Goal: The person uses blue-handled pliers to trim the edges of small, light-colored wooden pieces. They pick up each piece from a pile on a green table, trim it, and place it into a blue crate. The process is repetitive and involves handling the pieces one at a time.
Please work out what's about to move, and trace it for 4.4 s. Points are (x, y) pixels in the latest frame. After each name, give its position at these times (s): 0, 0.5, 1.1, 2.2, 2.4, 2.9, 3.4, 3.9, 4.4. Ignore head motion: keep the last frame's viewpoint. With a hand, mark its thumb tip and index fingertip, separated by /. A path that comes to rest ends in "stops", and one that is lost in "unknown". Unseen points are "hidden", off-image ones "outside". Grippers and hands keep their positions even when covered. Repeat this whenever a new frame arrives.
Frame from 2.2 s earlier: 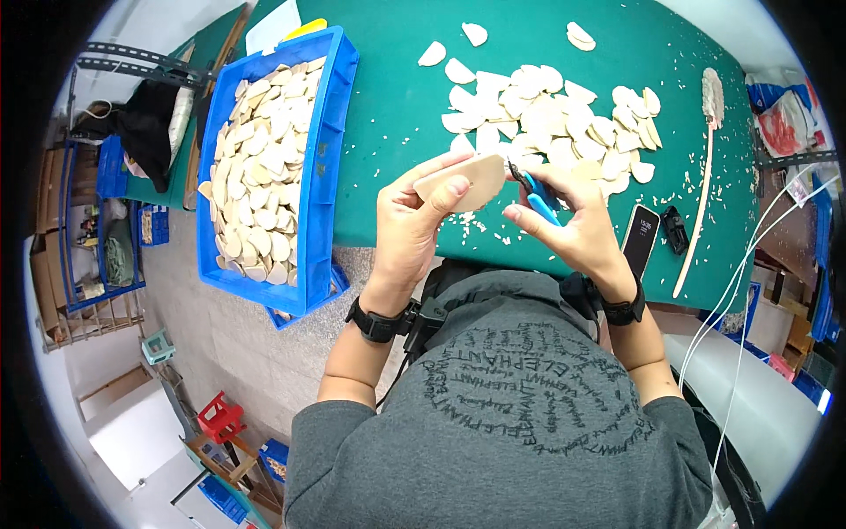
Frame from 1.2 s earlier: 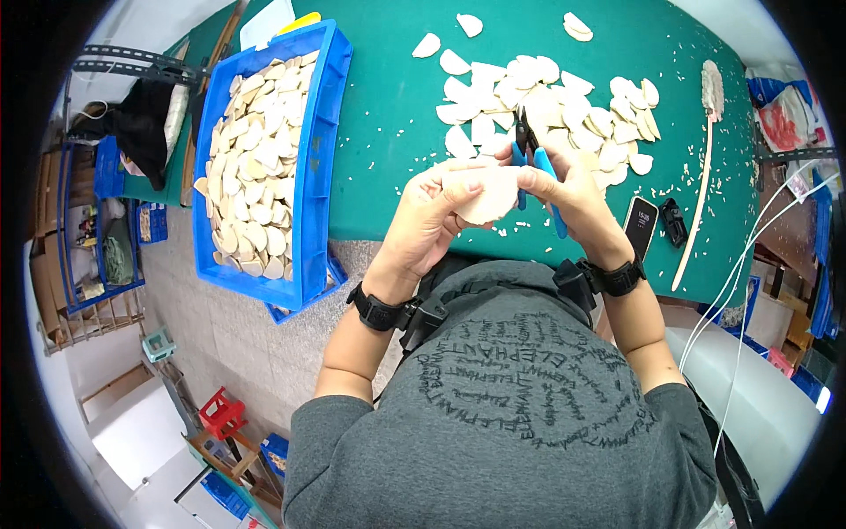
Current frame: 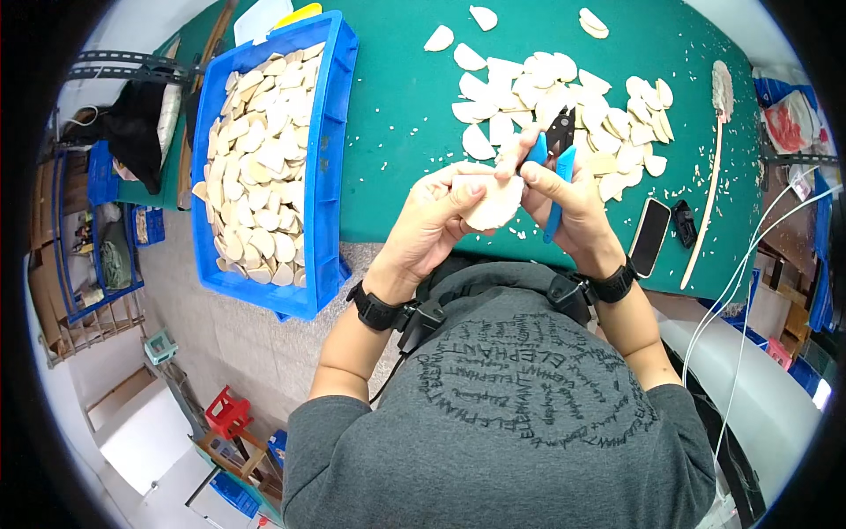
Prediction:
blue-handled pliers: (555, 156) (484, 169) (449, 189) (528, 207) (519, 204) (543, 218) (589, 231) (575, 199) (593, 206)
half-round wooden piece: (490, 201) (428, 215) (407, 236) hidden hidden hidden hidden hidden hidden
half-round wooden piece: hidden hidden hidden hidden hidden hidden (507, 106) (525, 175) (543, 190)
left hand: (476, 182)/(495, 177) (415, 197)/(439, 188) (392, 221)/(415, 209) (273, 192)/(269, 183) (272, 201)/(268, 193) (454, 110)/(443, 99) (509, 113)/(510, 108) (528, 172)/(533, 149) (554, 195)/(549, 165)
right hand: (526, 174)/(519, 139) (453, 203)/(456, 157) (424, 221)/(426, 176) (496, 216)/(504, 184) (489, 213)/(497, 182) (522, 214)/(524, 193) (569, 226)/(572, 210) (554, 205)/(554, 186) (574, 213)/(575, 184)

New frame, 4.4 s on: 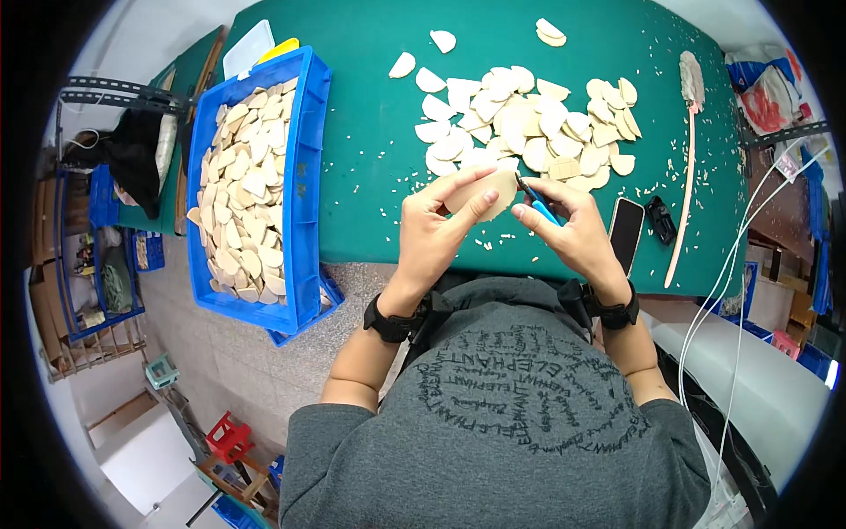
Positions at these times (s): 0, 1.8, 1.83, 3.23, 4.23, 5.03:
blue-handled pliers: (538, 205) (532, 193) (530, 193) (543, 196) (524, 188) (528, 179)
half-round wooden piece: (439, 161) (439, 161) (439, 161) (439, 161) (467, 183) (248, 208)
left hand: (491, 196)/(488, 170) (490, 184)/(490, 172) (490, 188)/(491, 174) (417, 160)/(395, 144) (469, 182)/(471, 163) (259, 204)/(234, 200)
right hand: (516, 212)/(520, 186) (511, 201)/(517, 175) (510, 202)/(516, 175) (524, 198)/(524, 178) (510, 197)/(510, 168) (510, 184)/(506, 162)

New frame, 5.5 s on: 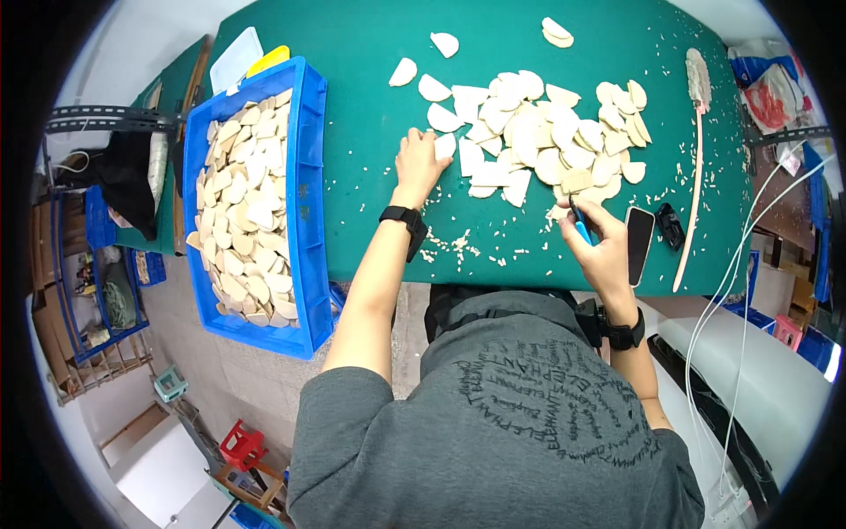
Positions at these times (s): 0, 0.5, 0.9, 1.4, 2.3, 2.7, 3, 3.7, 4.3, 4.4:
blue-handled pliers: (580, 224) (547, 214) (568, 215) (585, 230) (546, 222) (546, 226) (532, 211) (458, 217) (426, 237) (420, 238)
half-round wooden piece: (444, 147) (477, 195) (245, 234) hidden hidden hidden hidden hidden hidden hidden
half-round wooden piece: (443, 118) (443, 118) (443, 118) (444, 119) (488, 230) (486, 236) (461, 248) (239, 287) (258, 260) (264, 266)
left hand: (448, 161)/(434, 140) (482, 190)/(480, 166) (258, 222)/(230, 216) (449, 128)/(428, 106) (491, 237)/(488, 209) (491, 242)/(485, 210) (468, 249)/(469, 223) (250, 276)/(239, 275) (255, 243)/(262, 232) (265, 247)/(273, 235)
right hand: (563, 225)/(565, 202) (528, 221)/(530, 195) (548, 221)/(548, 198) (565, 229)/(571, 208) (533, 231)/(528, 202) (538, 236)/(526, 206) (505, 224)/(501, 205) (439, 226)/(442, 219) (405, 252)/(411, 241) (399, 255)/(404, 243)

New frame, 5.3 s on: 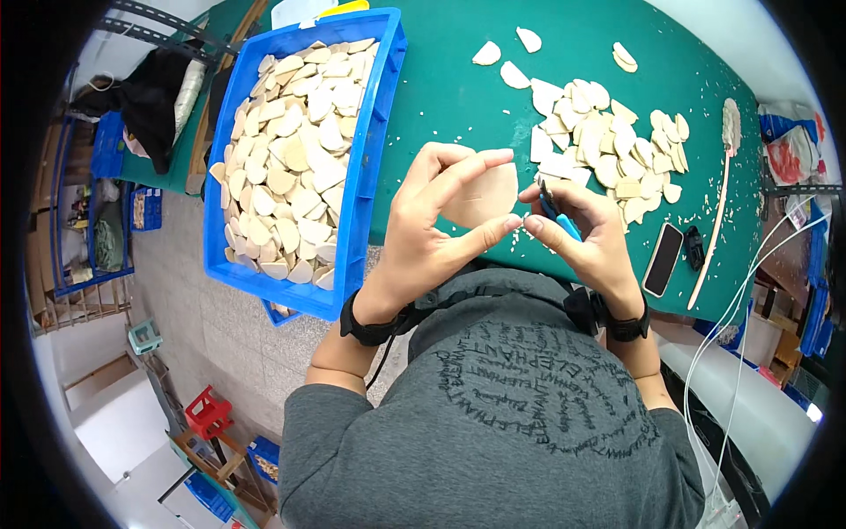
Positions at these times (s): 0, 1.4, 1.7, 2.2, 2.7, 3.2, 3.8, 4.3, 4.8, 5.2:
blue-handled pliers: (556, 214) (564, 206) (556, 191) (566, 188) (601, 212) (625, 245) (683, 215) (658, 128) (660, 156) (670, 184)
half-round wooden piece: (481, 192) (482, 203) (495, 220) (407, 199) hidden hidden hidden hidden hidden hidden
half-round wooden piece: (624, 54) (624, 54) (624, 54) (624, 54) (624, 54) (624, 54) (624, 54) (624, 54) (626, 71) (657, 139)
half-round wooden piece: (529, 40) (529, 40) (529, 40) (529, 40) (529, 40) (542, 72) hidden hidden hidden hidden
half-round wooden piece: (514, 75) (514, 75) (514, 75) (514, 75) (514, 75) (547, 99) hidden hidden hidden hidden
left hand: (513, 227)/(504, 153) (518, 227)/(504, 173) (523, 246)/(516, 196) (387, 183)/(397, 199) (431, 77)/(415, 63) (550, 98)/(540, 75) (627, 88)/(628, 67) (600, 146)/(599, 123) (612, 81)/(611, 61) (636, 127)/(638, 136)
right hand: (526, 225)/(529, 197) (535, 210)/(538, 183) (526, 202)/(528, 188) (550, 193)/(546, 165) (591, 209)/(595, 204) (615, 239)/(621, 233) (675, 207)/(683, 199) (651, 133)/(656, 117) (654, 157)/(657, 140) (663, 180)/(656, 172)

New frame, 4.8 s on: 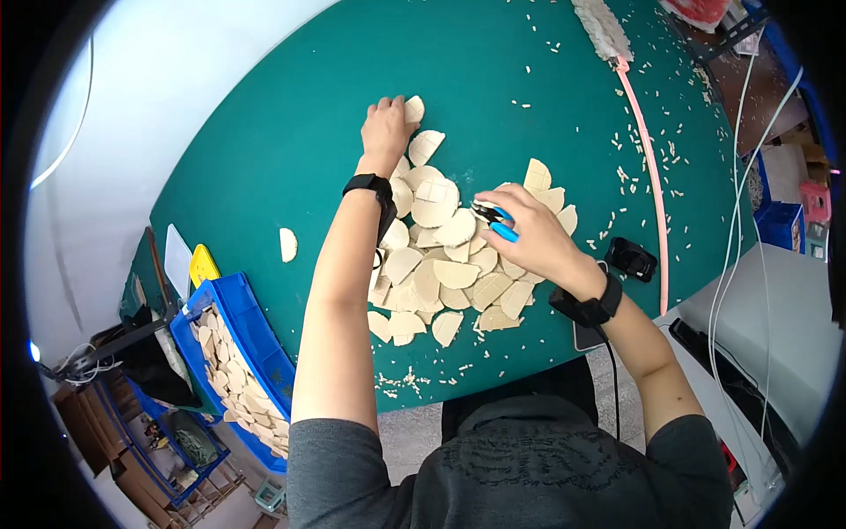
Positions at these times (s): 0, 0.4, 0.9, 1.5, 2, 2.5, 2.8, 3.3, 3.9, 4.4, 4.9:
blue-handled pliers: (497, 221) (508, 286) (441, 424) (368, 446) (336, 445) (330, 413) (386, 379) (434, 359) (375, 431) (377, 443) (382, 443)
half-round wooden piece: (412, 110) (432, 286) (377, 487) (313, 497) (291, 482) (243, 453) hidden hidden hidden hidden hidden
half-round wooden piece: (288, 245) (288, 245) (288, 245) (288, 245) (288, 245) (288, 245) (288, 245) (303, 278) (332, 444) (339, 450) (342, 453)
left hand: (414, 129)/(397, 105) (406, 276)/(437, 248) (384, 450)/(370, 428) (323, 467)/(312, 449) (298, 456)/(290, 437) (246, 437)/(232, 426) (274, 291)/(263, 285) (300, 285)/(308, 272) (340, 445)/(349, 424) (350, 453)/(352, 432) (352, 457)/(357, 438)
right hand: (487, 234)/(483, 199) (488, 302)/(484, 280) (427, 438)/(415, 416) (361, 455)/(355, 437) (326, 452)/(328, 439) (315, 417)/(321, 406) (371, 382)/(372, 367) (412, 366)/(417, 350) (370, 436)/(354, 416) (379, 449)/(358, 433) (379, 448)/(365, 435)

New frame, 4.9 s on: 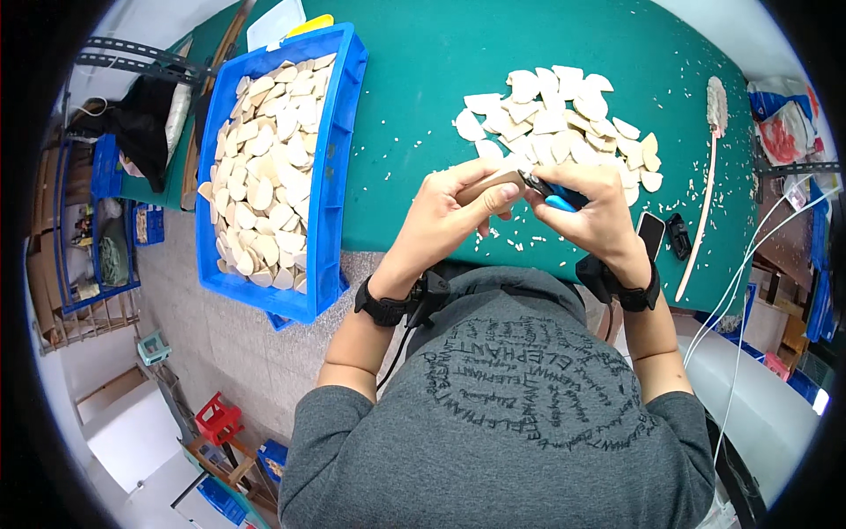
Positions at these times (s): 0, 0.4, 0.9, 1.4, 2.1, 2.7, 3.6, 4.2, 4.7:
blue-handled pliers: (553, 193) (512, 179) (526, 208) (581, 217) (553, 194) (553, 208) (558, 191) (598, 199) (595, 217)
half-round wooden piece: (492, 186) (476, 220) (311, 217) hidden hidden hidden hidden hidden hidden
half-round wooden piece: (469, 126) (469, 126) (469, 126) (468, 122) (491, 186) (494, 196) (488, 198) (285, 168) hidden
half-round wooden piece: (489, 149) (489, 149) (489, 149) (489, 149) (489, 149) (489, 149) (489, 149) (489, 149) (519, 172)
left hand: (514, 190)/(516, 183) (494, 203)/(506, 204) (318, 209)/(311, 195) (477, 131)/(452, 121) (512, 190)/(505, 167) (519, 202)/(514, 176) (512, 194)/(507, 182) (291, 163)/(282, 157) (517, 175)/(511, 163)
right hand: (537, 202)/(535, 179) (492, 188)/(491, 186) (512, 177)/(498, 194) (583, 196)/(563, 203) (531, 206)/(541, 173) (532, 220)/(541, 185) (534, 200)/(540, 173) (582, 198)/(582, 186) (576, 215)/(583, 202)

